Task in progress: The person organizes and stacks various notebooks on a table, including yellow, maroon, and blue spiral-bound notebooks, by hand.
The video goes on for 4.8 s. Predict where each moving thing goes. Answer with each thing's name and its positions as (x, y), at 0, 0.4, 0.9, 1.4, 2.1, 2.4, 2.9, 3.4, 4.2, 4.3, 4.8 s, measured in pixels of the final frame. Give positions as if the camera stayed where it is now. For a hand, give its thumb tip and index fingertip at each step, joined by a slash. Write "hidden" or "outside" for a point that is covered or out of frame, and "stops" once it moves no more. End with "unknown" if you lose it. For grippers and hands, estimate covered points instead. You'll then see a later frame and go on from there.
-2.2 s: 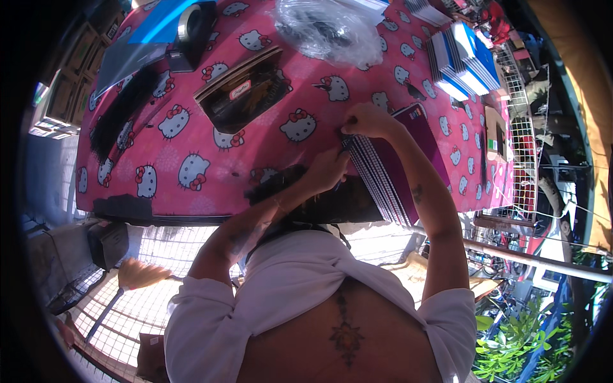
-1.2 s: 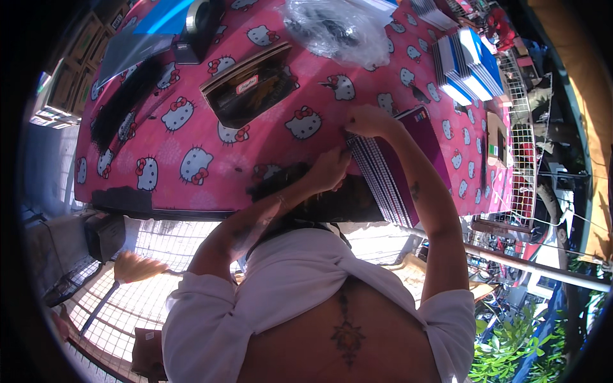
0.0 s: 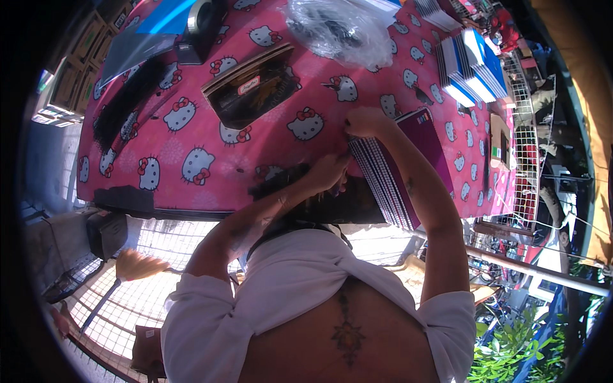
blue-handled pliers: (344, 163) (344, 161) (344, 157) (320, 152) (300, 154) (310, 153) (309, 142) (339, 163) stops
left hand: (348, 158)/(348, 169) (350, 155)/(347, 166) (349, 151)/(351, 165) (325, 144)/(325, 121) (335, 57)/(333, 44) (312, 155)/(314, 128) (312, 141)/(315, 140) (338, 154)/(342, 161) (347, 147)/(350, 160) stops
right hand: (347, 131)/(352, 125) (347, 138)/(348, 130) (343, 136)/(346, 128) (373, 39)/(376, 44) (357, 27)/(357, 30) (361, 41)/(366, 31) (369, 161)/(373, 130) (370, 151)/(373, 132) (369, 152)/(372, 130) unknown

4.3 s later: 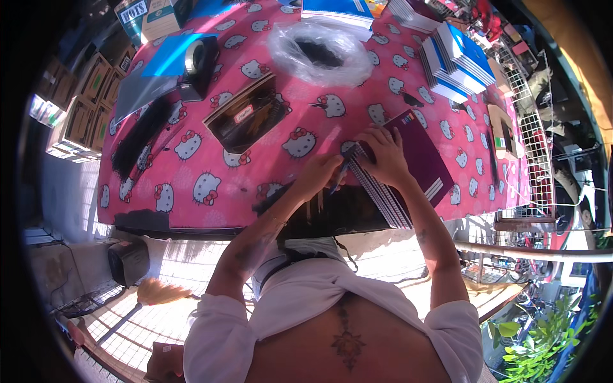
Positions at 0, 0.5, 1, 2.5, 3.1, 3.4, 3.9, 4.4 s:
left hand: (339, 156)/(345, 167) (337, 159)/(343, 168) (336, 162)/(343, 168) (334, 168)/(336, 173) (336, 165)/(331, 162) (332, 163)/(337, 171) stops

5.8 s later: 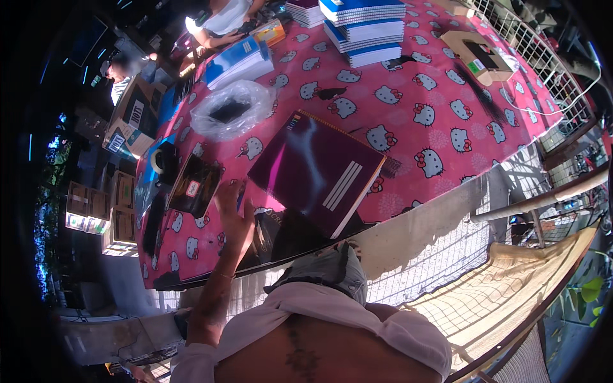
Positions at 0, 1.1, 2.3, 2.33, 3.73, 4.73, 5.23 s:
stack of maroon spiral notebooks: (318, 170) (318, 170) (319, 143) (319, 143) (319, 148) stops
blue-handled pliers: (239, 199) (231, 198) (231, 198) (234, 199) (260, 173) (259, 178) (264, 183)
left hand: (248, 199)/(242, 181) (304, 204)/(308, 200) (244, 199)/(245, 194) (246, 196)/(251, 193) (280, 169)/(289, 174) (278, 173)/(287, 179) (281, 173)/(292, 179)
right hand: (339, 311)/(340, 311) (376, 132)/(368, 140) (312, 188)/(306, 181) (313, 188)/(307, 180) (262, 156)/(267, 151) stops

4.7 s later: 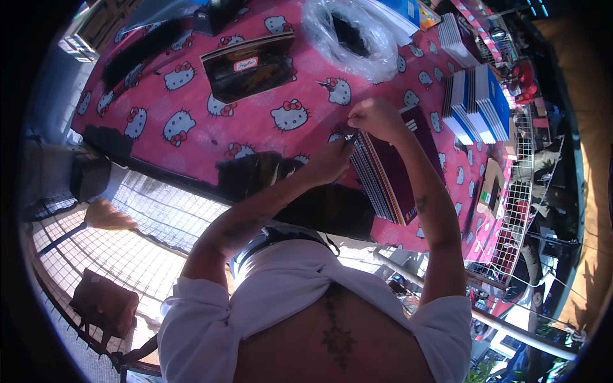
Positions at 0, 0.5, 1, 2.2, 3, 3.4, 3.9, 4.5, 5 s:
blue-handled pliers: (348, 146) (344, 151) (341, 157) (340, 154) (336, 160) (336, 153) (336, 156) (335, 157) (339, 153)
left hand: (352, 148)/(349, 157) (352, 149)/(349, 158) (351, 152)/(346, 161) (349, 147)/(345, 158) (349, 147)/(343, 159) (346, 144)/(344, 152) (340, 146)/(339, 160) (339, 149)/(337, 165) (344, 147)/(340, 160)
right hand: (352, 122)/(354, 117) (347, 120)/(354, 115) (345, 122)/(353, 117) (341, 126)/(354, 119) (340, 122)/(353, 120) (340, 126)/(350, 122) (338, 129)/(348, 127) (335, 126)/(345, 126) (337, 134)/(344, 124)

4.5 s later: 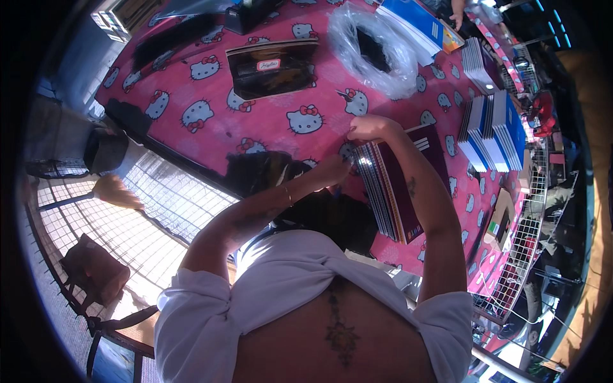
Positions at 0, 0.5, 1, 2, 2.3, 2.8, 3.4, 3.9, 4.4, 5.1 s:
blue-handled pliers: (345, 167) (348, 163) (348, 164) (347, 161) (339, 169) (323, 153) (349, 165) (347, 165) stops
left hand: (350, 160)/(347, 177) (356, 159)/(351, 172) (357, 157)/(347, 168) (355, 159)/(350, 172) (342, 169)/(338, 171) (324, 151)/(329, 147) (351, 151)/(353, 159) (347, 151)/(350, 156) (345, 152)/(347, 162) (345, 155)/(342, 160)
right hand: (350, 137)/(360, 139) (351, 145)/(359, 137) (352, 146)/(358, 138) (350, 145)/(355, 138) (366, 70)/(373, 67) (379, 142)/(384, 109) (371, 156)/(375, 140) stops

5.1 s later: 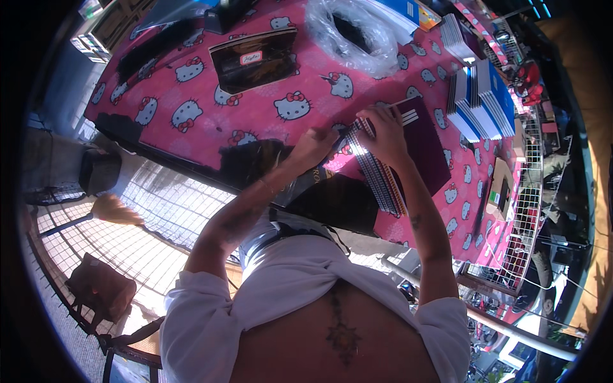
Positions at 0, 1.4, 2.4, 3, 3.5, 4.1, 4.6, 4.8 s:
blue-handled pliers: (335, 146) (332, 150) (328, 153) (336, 146) (328, 149) (292, 118) (298, 116) (298, 116)
left hand: (335, 135)/(333, 141) (334, 132)/(335, 142) (329, 134)/(331, 146) (338, 144)/(332, 138) (331, 133)/(330, 144) (298, 126)/(299, 104) (373, 175)/(418, 169) (380, 174)/(424, 168)
right hand: (362, 132)/(362, 115) (363, 132)/(363, 115) (364, 133)/(363, 116) (362, 133)/(364, 115) (362, 131)/(362, 114) (411, 105)/(421, 86) (420, 131)/(422, 120) (423, 130)/(425, 122)

